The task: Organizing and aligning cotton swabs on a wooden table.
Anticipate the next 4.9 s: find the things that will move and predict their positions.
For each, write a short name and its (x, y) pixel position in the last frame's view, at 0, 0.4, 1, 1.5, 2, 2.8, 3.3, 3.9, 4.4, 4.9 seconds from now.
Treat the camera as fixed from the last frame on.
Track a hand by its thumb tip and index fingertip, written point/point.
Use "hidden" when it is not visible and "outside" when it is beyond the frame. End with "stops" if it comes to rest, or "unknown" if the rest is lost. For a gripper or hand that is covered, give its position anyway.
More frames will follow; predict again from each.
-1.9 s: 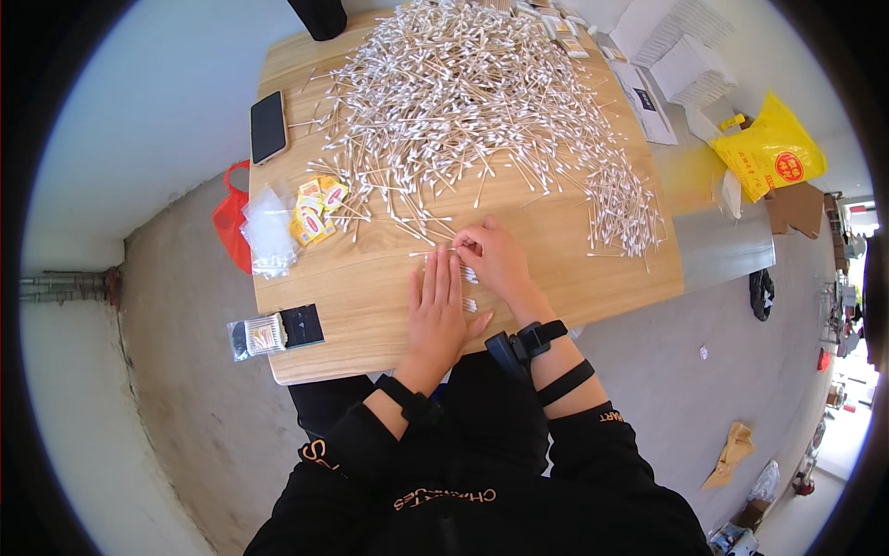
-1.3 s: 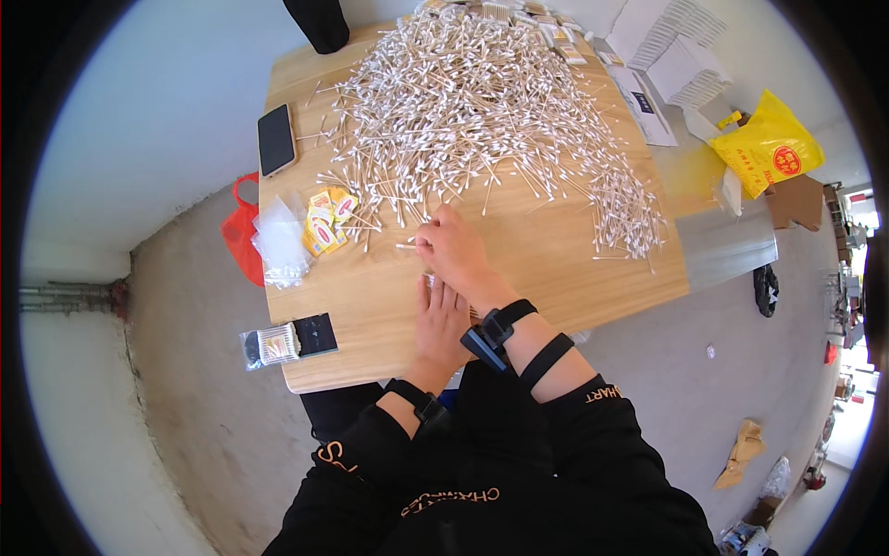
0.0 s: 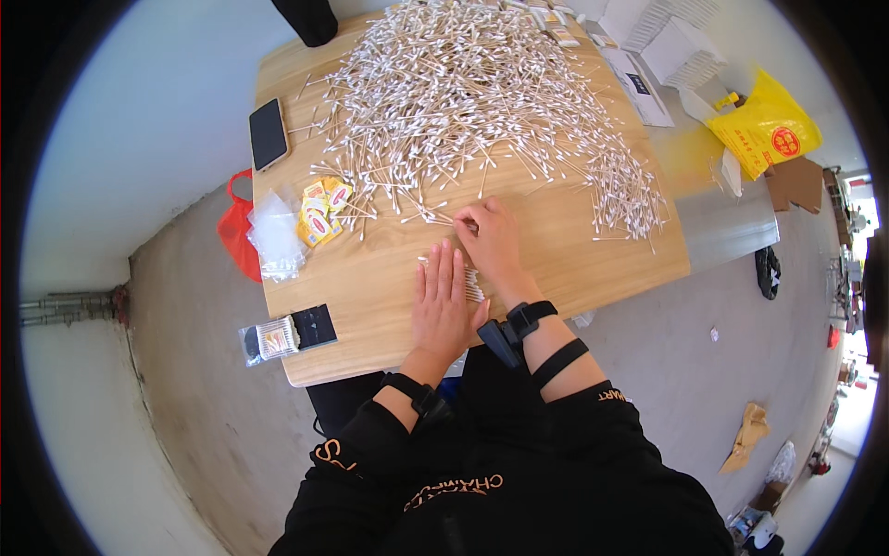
row of cotton swabs: (464, 284) (466, 289) (458, 282) (447, 292) (447, 278) (437, 294) (444, 291) (443, 302) (439, 288) (441, 288)
left hand: (485, 299)/(453, 250) (481, 306)/(454, 258) (487, 305)/(447, 249) (481, 319)/(437, 261) (485, 321)/(441, 242) (462, 345)/(414, 270) (474, 330)/(434, 246) (463, 345)/(430, 266) (471, 334)/(417, 262) (482, 337)/(444, 263)
right hand: (457, 223)/(460, 213) (417, 232)/(432, 207) (462, 261)/(461, 256) (492, 248)/(494, 245) (504, 237)/(499, 226) (455, 219)/(442, 210) (460, 265)/(460, 261) (567, 252)/(568, 243) (485, 263)/(477, 237) unknown

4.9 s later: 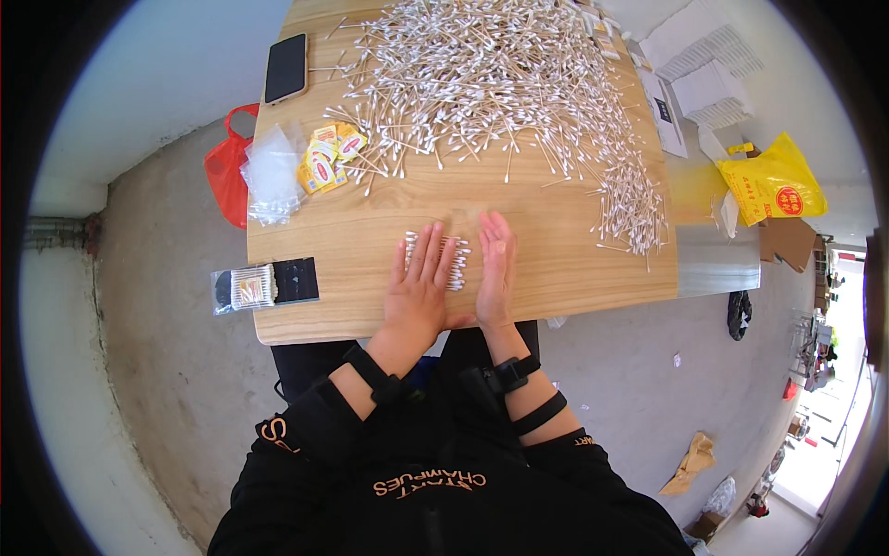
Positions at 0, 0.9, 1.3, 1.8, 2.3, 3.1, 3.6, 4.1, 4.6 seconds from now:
left hand: (471, 319)/(448, 237) (453, 328)/(423, 239) (455, 340)/(428, 254) (452, 338)/(431, 256) (448, 336)/(432, 258) (460, 332)/(430, 252) (451, 310)/(419, 216) (432, 321)/(379, 238) (446, 308)/(405, 230)

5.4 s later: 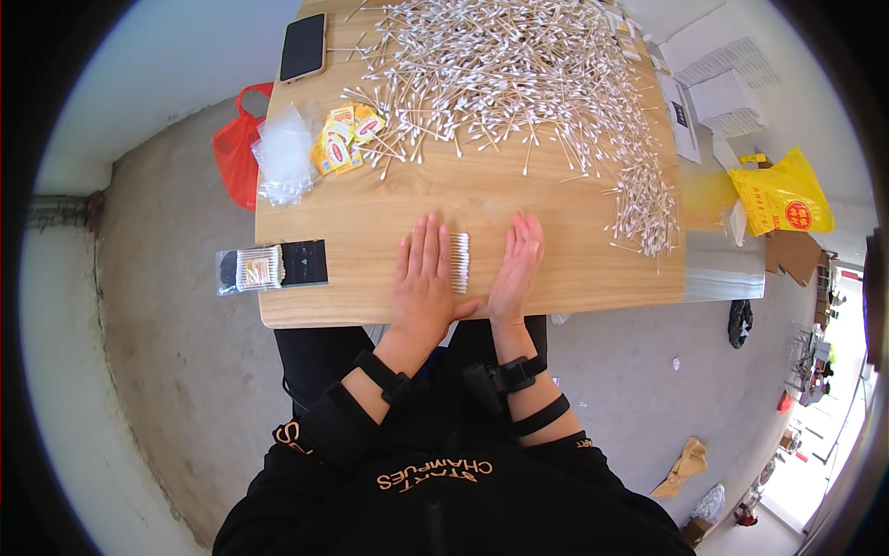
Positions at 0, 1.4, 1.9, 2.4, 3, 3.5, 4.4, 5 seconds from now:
row of cotton swabs: (447, 263) (458, 266) (460, 259) (466, 254) (471, 253) (471, 263) (464, 263) (458, 262)
small yellow label card: hidden (421, 175) (422, 173) (421, 171) (435, 171) (482, 172) hidden hidden
left hand: (477, 304)/(440, 226) (478, 304)/(444, 230) (472, 287)/(444, 231) (477, 285)/(450, 230) (480, 284)/(452, 227) (484, 293)/(453, 229) (488, 300)/(449, 230) (483, 303)/(445, 232)
right hand: (531, 242)/(528, 215) (455, 200)/(459, 191) (428, 193)/(431, 175) (421, 198)/(431, 171) (430, 184)/(451, 155) (466, 185)/(477, 176) (464, 198)/(467, 181) (512, 206)/(521, 206)

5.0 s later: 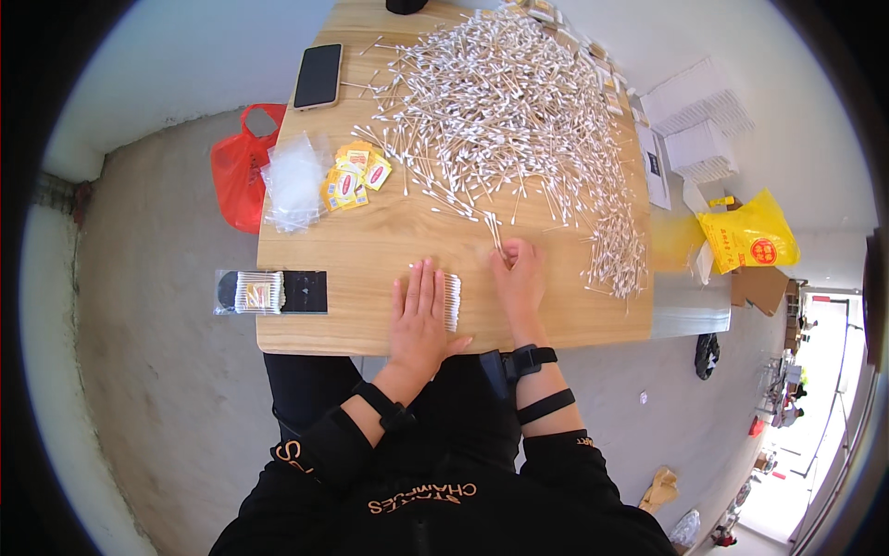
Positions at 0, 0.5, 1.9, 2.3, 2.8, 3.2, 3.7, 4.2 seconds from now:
row of cotton swabs: (444, 300) (440, 302) (435, 304) (433, 294) (431, 293) (429, 293) (430, 293) (435, 281)
left hand: (466, 339)/(436, 272) (460, 341)/(435, 271) (460, 336)/(434, 275) (451, 323)/(414, 242) unknown
right hand: (497, 250)/(505, 251) (450, 240)/(452, 233) (449, 226)/(454, 221) (470, 246)/(472, 236) (484, 255)/(487, 242) (461, 247)/(467, 232) (458, 244)/(461, 241) (465, 246)/(468, 225)

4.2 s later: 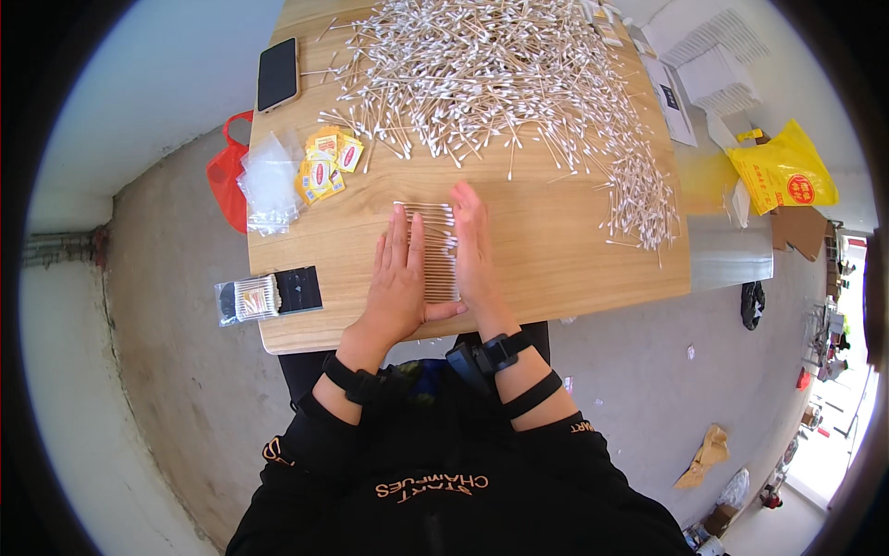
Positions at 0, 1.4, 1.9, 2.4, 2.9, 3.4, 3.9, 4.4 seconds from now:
right hand: (461, 213)/(464, 188) (453, 243)/(457, 235) (453, 228)/(459, 225) (458, 248)/(463, 240) (452, 237)/(459, 236) (463, 234)/(461, 207) (462, 249)/(471, 227) (466, 232)/(480, 212)

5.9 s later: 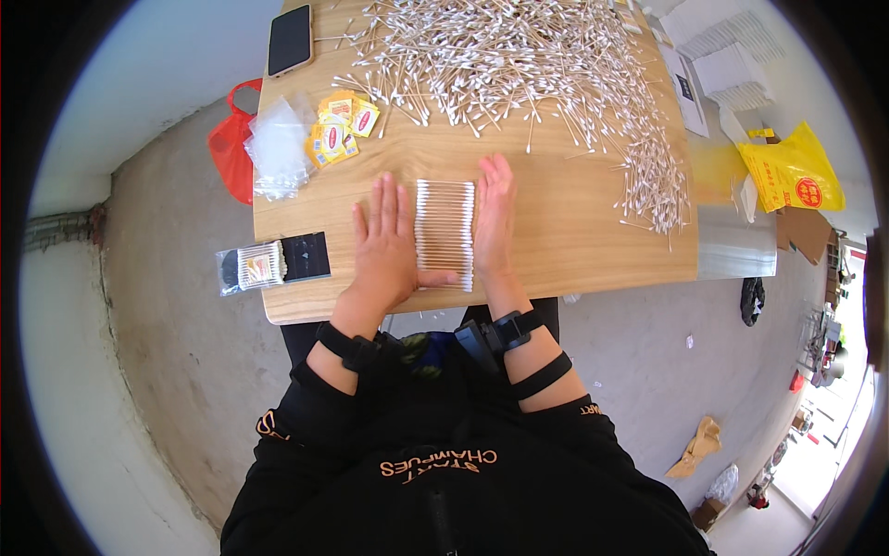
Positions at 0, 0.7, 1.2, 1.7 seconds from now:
left hand: (453, 277)/(391, 184) (454, 307)/(401, 224) (457, 282)/(405, 220) (483, 291)/(444, 220)
right hand: (504, 184)/(496, 155) (501, 225)/(495, 194) (531, 233)/(527, 200) (531, 232)/(527, 199)

